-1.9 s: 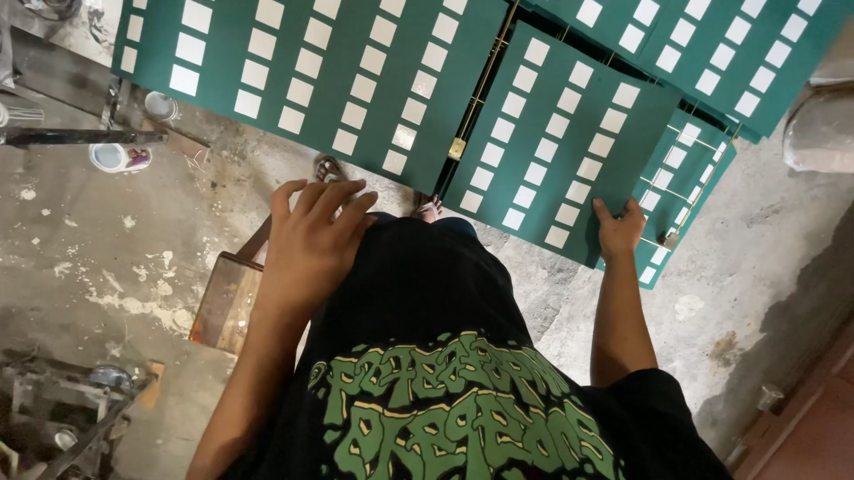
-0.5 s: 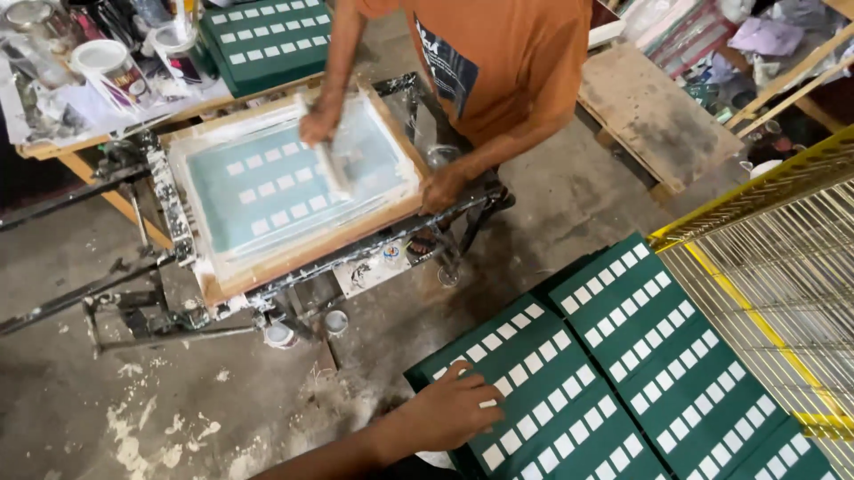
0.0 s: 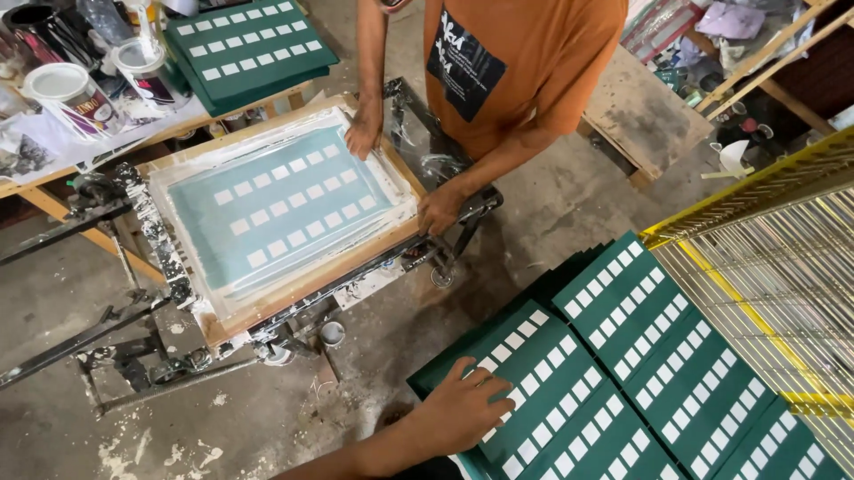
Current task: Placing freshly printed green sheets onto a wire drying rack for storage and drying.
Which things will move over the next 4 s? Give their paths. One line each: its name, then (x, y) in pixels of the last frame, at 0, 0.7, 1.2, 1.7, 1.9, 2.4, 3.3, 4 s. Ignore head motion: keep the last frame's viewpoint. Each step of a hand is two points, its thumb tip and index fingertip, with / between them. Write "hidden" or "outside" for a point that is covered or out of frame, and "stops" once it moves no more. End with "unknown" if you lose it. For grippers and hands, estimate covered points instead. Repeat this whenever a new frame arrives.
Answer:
green sheet with white squares: hidden hidden (336, 203) (425, 247) (488, 278) outside outside outside
left hand: (499, 427)/(509, 410) (398, 304)/(378, 276) (367, 229)/(345, 208) (346, 229)/(347, 222) (481, 319)/(478, 298) outside outside outside

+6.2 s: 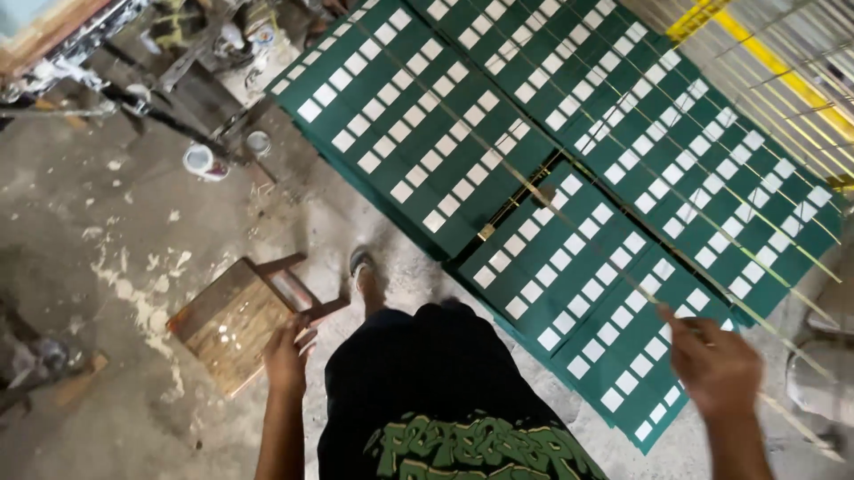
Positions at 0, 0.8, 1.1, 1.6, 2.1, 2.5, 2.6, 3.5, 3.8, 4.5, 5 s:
wire rack shelf: (654, 147) (563, 163) (578, 135) stops
green sheet with white squares: hidden hidden hidden outside outside outside outside outside (545, 6) outside outside
left hand: (290, 323)/(301, 316) (329, 279)/(330, 266) (313, 200)/(311, 179) (240, 4)/outside outside outside outside (275, 64)/(287, 55) (300, 96)/(311, 95) (332, 71)/(343, 72) (400, 167)/(425, 134)
right hand: (682, 320)/(677, 315) (558, 316)/(550, 292) (508, 320)/(509, 294) (485, 290)/(494, 271) (471, 320)/(490, 306) (333, 139)/(375, 94) (315, 108)/(366, 47) (541, 107)/(543, 108) (559, 103)/(577, 106) (500, 121)/(536, 104) (446, 247)/(491, 239)

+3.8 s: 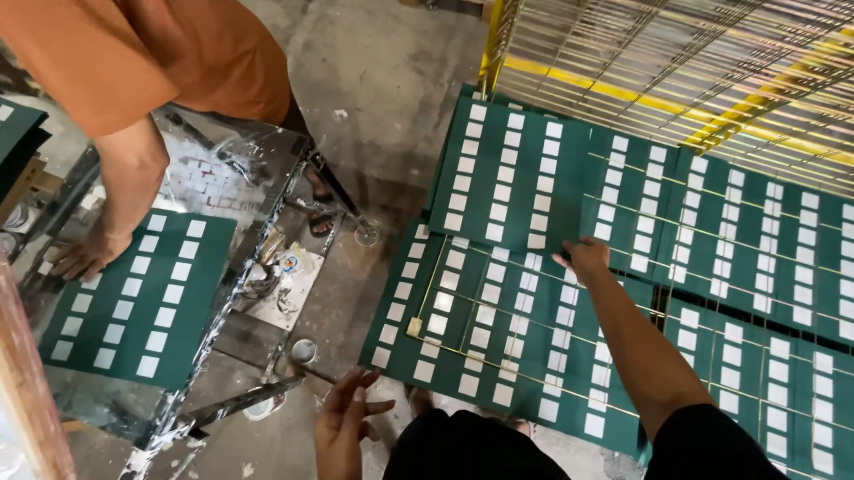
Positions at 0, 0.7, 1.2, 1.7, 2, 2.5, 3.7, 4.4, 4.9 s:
green sheet with white squares: (514, 176) (460, 211) stops
left hand: (356, 389)/(358, 371) (389, 360)/(392, 346) (508, 438)/(514, 390) outside/(601, 467) outside outside (353, 413)/(420, 435) outside outside
right hand: (564, 245)/(575, 237) (545, 308)/(570, 281) outside outside outside outside/(624, 479) (571, 465)/(522, 452) outside outside

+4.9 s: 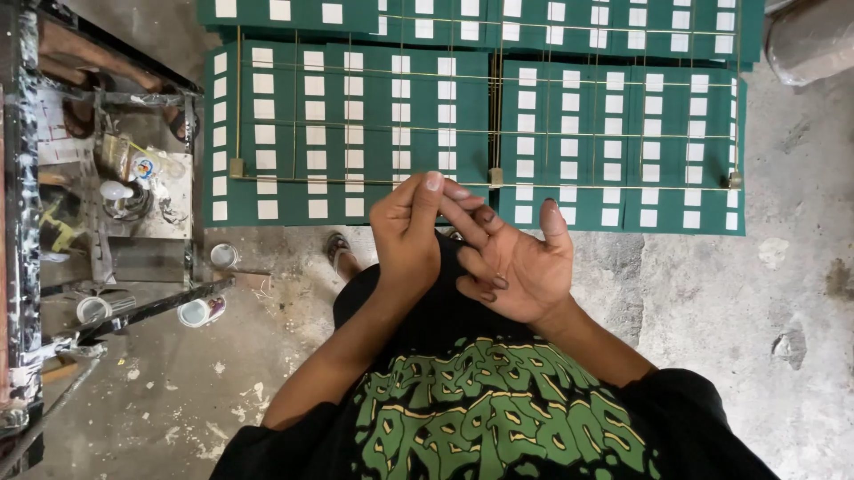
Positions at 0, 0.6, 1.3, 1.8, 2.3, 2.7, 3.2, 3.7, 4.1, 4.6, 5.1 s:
green sheet with white squares: (678, 147) (678, 147) (678, 147) (678, 147) (678, 147) (678, 147) (678, 147) (678, 147) (695, 190) (697, 200) (694, 204)
left hand: (436, 179)/(461, 192) (496, 228)/(466, 160) (353, 221)/(362, 213) (361, 210)/(366, 205) (366, 225)/(364, 229) (377, 210)/(391, 254) (494, 230)/(494, 236) (557, 228)/(575, 195) (583, 220)/(591, 188) (579, 214)/(584, 187) (581, 214)/(583, 189)
right hand: (550, 197)/(484, 218) (504, 226)/(485, 226) (477, 261)/(469, 260) (527, 249)/(511, 275) (474, 255)/(463, 247) (504, 259)/(496, 255) (723, 258)/(731, 261) (664, 250)/(654, 253) (656, 244)/(651, 250) (664, 253)/(660, 255) (660, 255)/(656, 257)

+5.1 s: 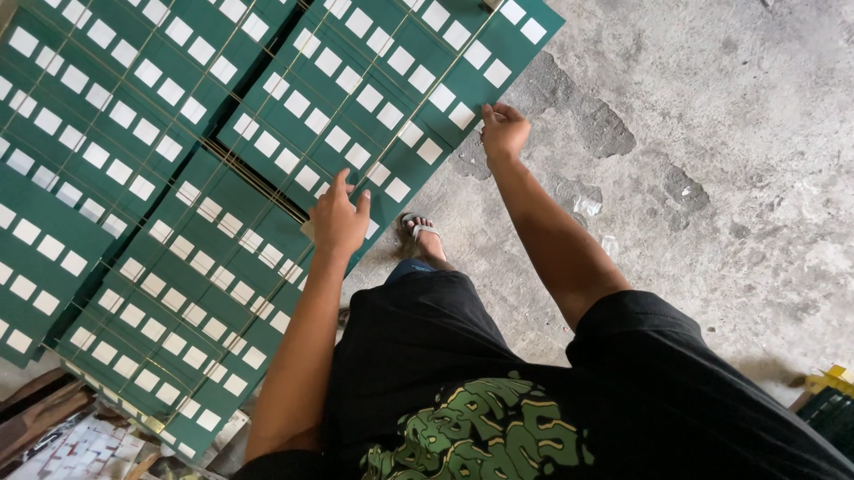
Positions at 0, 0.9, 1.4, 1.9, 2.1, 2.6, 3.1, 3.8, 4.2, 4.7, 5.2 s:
green sheet with white squares: (440, 53) (439, 58) (440, 58) outside stops
left hand: (365, 194)/(346, 171) (363, 195)/(345, 175) (362, 196)/(345, 177) (365, 206)/(345, 178) (344, 258)/(325, 225) (256, 410)/(236, 400) (214, 475)/(195, 472) outside outside outside outside/(248, 479)
right hand: (484, 104)/(487, 107) (482, 106)/(486, 109) (483, 109)/(485, 112) (488, 109)/(487, 115) (458, 149)/(462, 156) (340, 285)/(335, 285) (164, 383)/(141, 386) (176, 428)/(155, 431) (185, 426)/(164, 432) (224, 412)/(208, 420) (247, 414)/(229, 424)

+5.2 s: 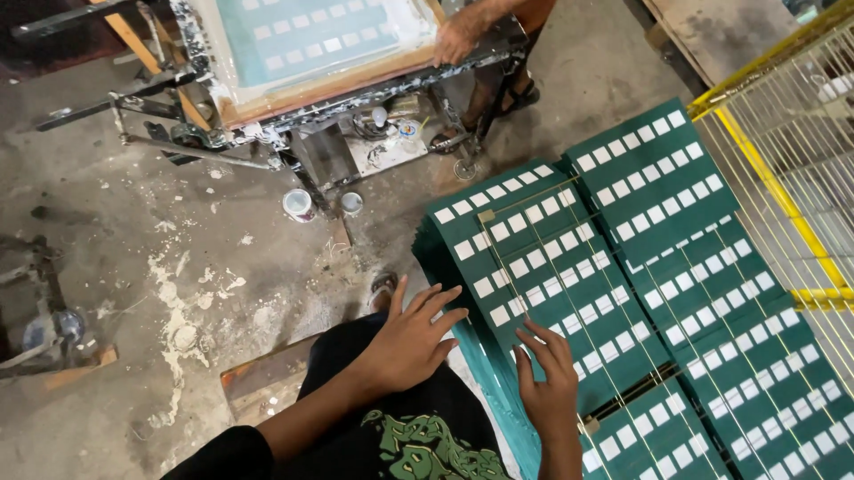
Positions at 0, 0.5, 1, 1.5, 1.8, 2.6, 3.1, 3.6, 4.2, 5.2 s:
green sheet with white squares: outside outside outside outside outside (698, 48) (728, 284) (717, 276) (719, 265) (730, 256)
left hand: (452, 345)/(462, 314) (445, 316)/(454, 285) (433, 174)/(430, 153) (417, 63)/(395, 42) (392, 31)/(379, 6) (664, 147)/(683, 105) (560, 271)/(591, 249) (518, 308)/(531, 281) (522, 328)/(543, 304) (517, 316)/(531, 292)
right hand: (516, 350)/(516, 333) (496, 341)/(498, 325) (490, 283)/(494, 267) (490, 263)/(501, 248) (491, 255)/(504, 241) (587, 257)/(609, 246) (708, 368)/(717, 369) (695, 365)/(711, 361) (691, 347)/(702, 346) (707, 346)/(729, 356)

